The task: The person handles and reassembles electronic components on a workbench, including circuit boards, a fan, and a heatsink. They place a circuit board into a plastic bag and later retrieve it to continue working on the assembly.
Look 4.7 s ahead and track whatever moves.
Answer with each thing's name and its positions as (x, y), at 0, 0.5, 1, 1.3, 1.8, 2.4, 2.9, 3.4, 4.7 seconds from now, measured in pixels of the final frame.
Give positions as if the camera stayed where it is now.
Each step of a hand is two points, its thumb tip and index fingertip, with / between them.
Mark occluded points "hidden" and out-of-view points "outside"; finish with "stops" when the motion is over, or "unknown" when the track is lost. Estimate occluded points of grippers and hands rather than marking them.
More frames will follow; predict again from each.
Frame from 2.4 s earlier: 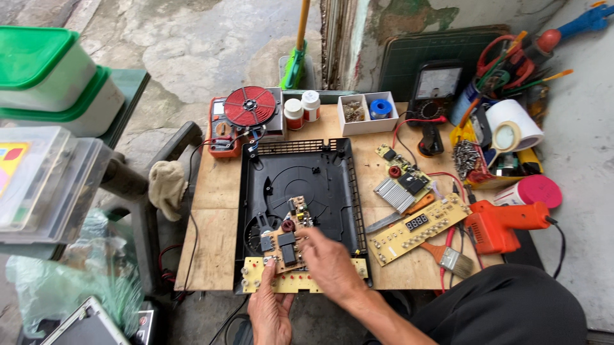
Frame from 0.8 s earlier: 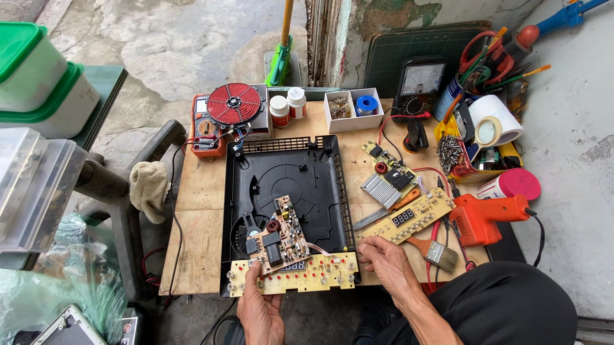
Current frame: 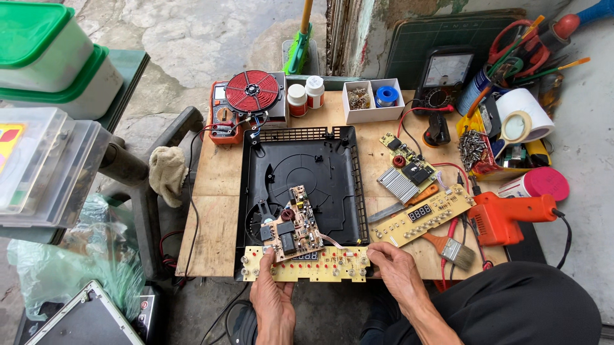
brown power circuit board: (294, 230) (293, 231) (293, 230) (292, 231) (292, 231) (293, 226) (292, 217) stops
yellow display board with red LEDs: (306, 265) (305, 265) (306, 265) (306, 265) (302, 269) (295, 272) (295, 272) (295, 272) (327, 303)
left hand: (270, 252)/(270, 253) (271, 252)/(270, 251) (271, 251)/(271, 252) (269, 252)/(268, 251) (268, 252)/(268, 250) (266, 262)/(271, 261) (316, 245)/(296, 216) (316, 246)/(302, 221) (322, 248)/(295, 211)
right hand: (370, 252)/(365, 250) (369, 252)/(363, 253) (369, 252)/(364, 250) (370, 245)/(365, 241) (327, 235)/(326, 234) (318, 231)/(326, 240) (319, 235)/(322, 242) (318, 235)/(322, 243) (340, 241)/(344, 249)

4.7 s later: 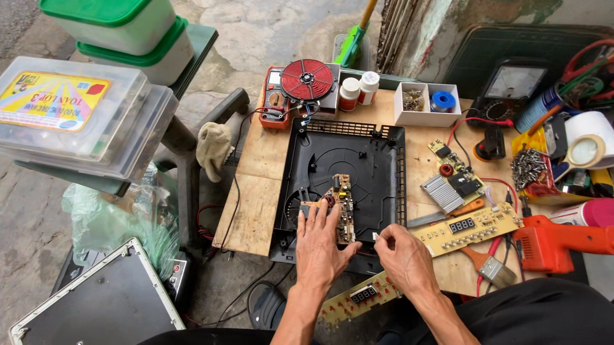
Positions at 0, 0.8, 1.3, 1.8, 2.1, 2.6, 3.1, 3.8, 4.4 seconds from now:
brown power circuit board: (336, 209) (329, 217) (331, 212) (466, 134) (413, 143) (290, 144) (253, 182) stops
yellow display board with red LEDs: (363, 298) (312, 277) (278, 271) (334, 246) (343, 252) hidden hidden (339, 228) (331, 242)
left hand: (360, 244)/(338, 203) (303, 288)/(301, 285) (268, 278)/(269, 276) (331, 256)/(326, 256) (333, 262)/(335, 266) unknown
right hand: (379, 240)/(382, 248) (356, 234)/(352, 243) (344, 203)/(346, 206) (478, 136)/(490, 122) (427, 141)/(431, 135) (300, 137)/(303, 134) (266, 172)/(274, 158) (366, 259)/(362, 217) (352, 270)/(344, 229)

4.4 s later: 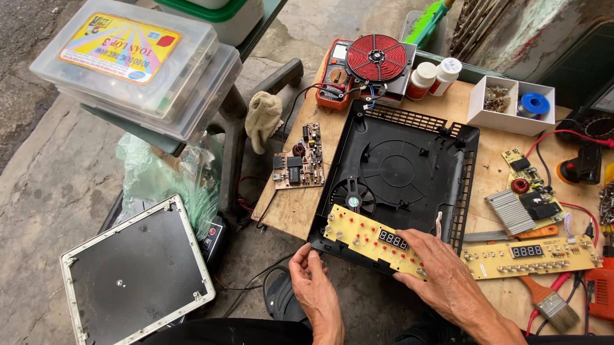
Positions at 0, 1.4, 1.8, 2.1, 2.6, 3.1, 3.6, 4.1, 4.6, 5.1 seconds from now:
yellow display board with red LEDs: (386, 245) (388, 230) (385, 247) (379, 249) (380, 250) (382, 251) (391, 256) stops
left hand: (310, 255)/(311, 248) (308, 250)/(314, 241) (307, 247)/(312, 237) (322, 243)/(320, 234) (322, 250)/(321, 240) (327, 253)/(322, 241) (377, 270)/(373, 223) (373, 270)/(374, 226) (311, 163)/(301, 169) (288, 162)/(266, 162)
right hand: (399, 277)/(398, 232) (399, 269)/(404, 227) (401, 279)/(399, 233) (394, 281)/(390, 238) (399, 277)/(390, 238) (404, 277)/(394, 236) (459, 281)/(467, 244) (450, 287)/(466, 248) outside (459, 218)/(460, 207)

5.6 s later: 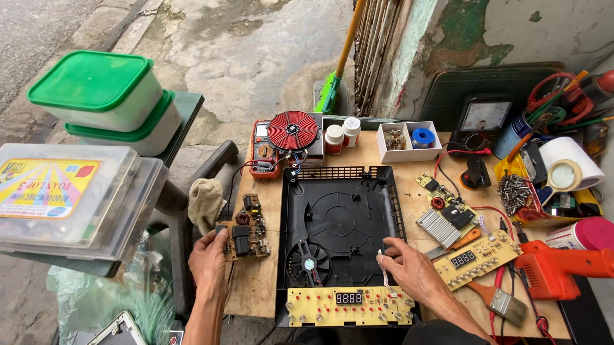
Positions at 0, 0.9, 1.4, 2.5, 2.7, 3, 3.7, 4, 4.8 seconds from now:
brown power circuit board: (246, 232) (355, 229) (370, 232) (405, 213) (401, 217) (390, 225) (382, 239) (369, 266) (366, 269)
left hand: (225, 231)/(219, 233) (334, 243)/(332, 235) (354, 252)/(347, 247) (313, 243)/(318, 234) (317, 242)/(322, 233) (324, 244)/(327, 235) (328, 246)/(324, 235) (324, 246)/(318, 232) (316, 250)/(317, 241)
right hand: (378, 258)/(383, 240) (397, 243)/(387, 231) (412, 240)/(407, 226) (427, 236)/(430, 219) (423, 238)/(425, 222) (415, 243)/(419, 228) (412, 252)/(407, 238) (404, 268)/(393, 251) (396, 268)/(388, 249)

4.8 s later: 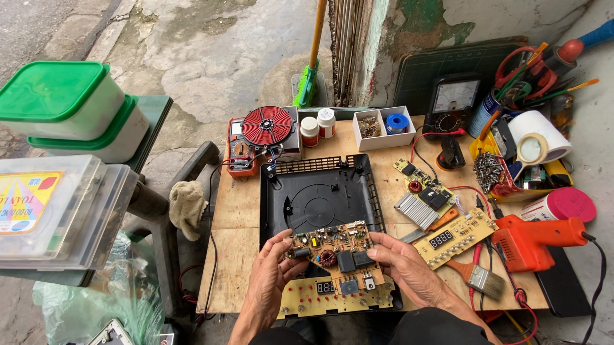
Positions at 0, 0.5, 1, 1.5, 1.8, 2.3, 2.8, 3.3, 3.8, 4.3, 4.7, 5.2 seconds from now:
brown power circuit board: (341, 255) (334, 237) (326, 231) (265, 194) (272, 195) (339, 219) (350, 229) (355, 231) stops
left hand: (289, 240)/(291, 232) (311, 245)/(299, 230) (333, 268)/(307, 226) (264, 219)/(276, 203) (283, 224)/(287, 206) (337, 257)/(319, 215) (346, 264)/(335, 221) (349, 267)/(339, 220) (315, 253)/(310, 232) (326, 246)/(323, 242) stops
right hand: (370, 251)/(364, 234) (360, 253)/(354, 233) (341, 258)/(338, 240) (361, 245)/(360, 238) (358, 255)/(352, 231) (361, 250)/(371, 256) (360, 257)/(360, 261) (356, 250)/(361, 260) (357, 254)/(366, 263) (358, 258)/(364, 261) (362, 281)/(360, 261) (372, 242)/(372, 224)

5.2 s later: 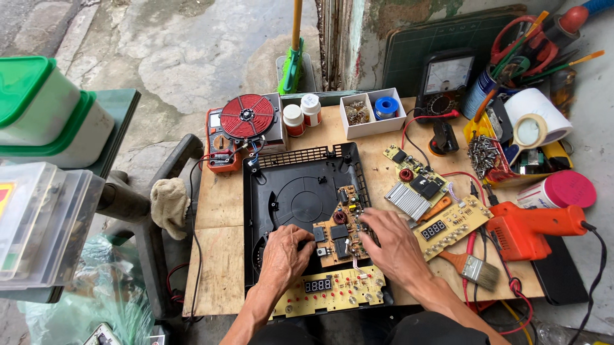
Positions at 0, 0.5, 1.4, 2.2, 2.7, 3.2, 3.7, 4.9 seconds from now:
brown power circuit board: (341, 231) (339, 230) (339, 228) (340, 227) (345, 215) (238, 309) hidden hidden
green plastic bag: (82, 295) (82, 295) (82, 295) (82, 295) (82, 295) (82, 295) (82, 295) (50, 324)
left hand: (313, 242)/(314, 241) (310, 244)/(312, 245) (312, 243)/(312, 242) (314, 254)/(311, 225) (202, 294)/(208, 283) outside outside outside
right hand: (361, 237)/(361, 218) (356, 233)/(359, 215) (359, 226)/(359, 216) (357, 228)/(360, 218) (350, 198)/(353, 198) (179, 302)/(187, 298) outside (71, 309)/(74, 286)

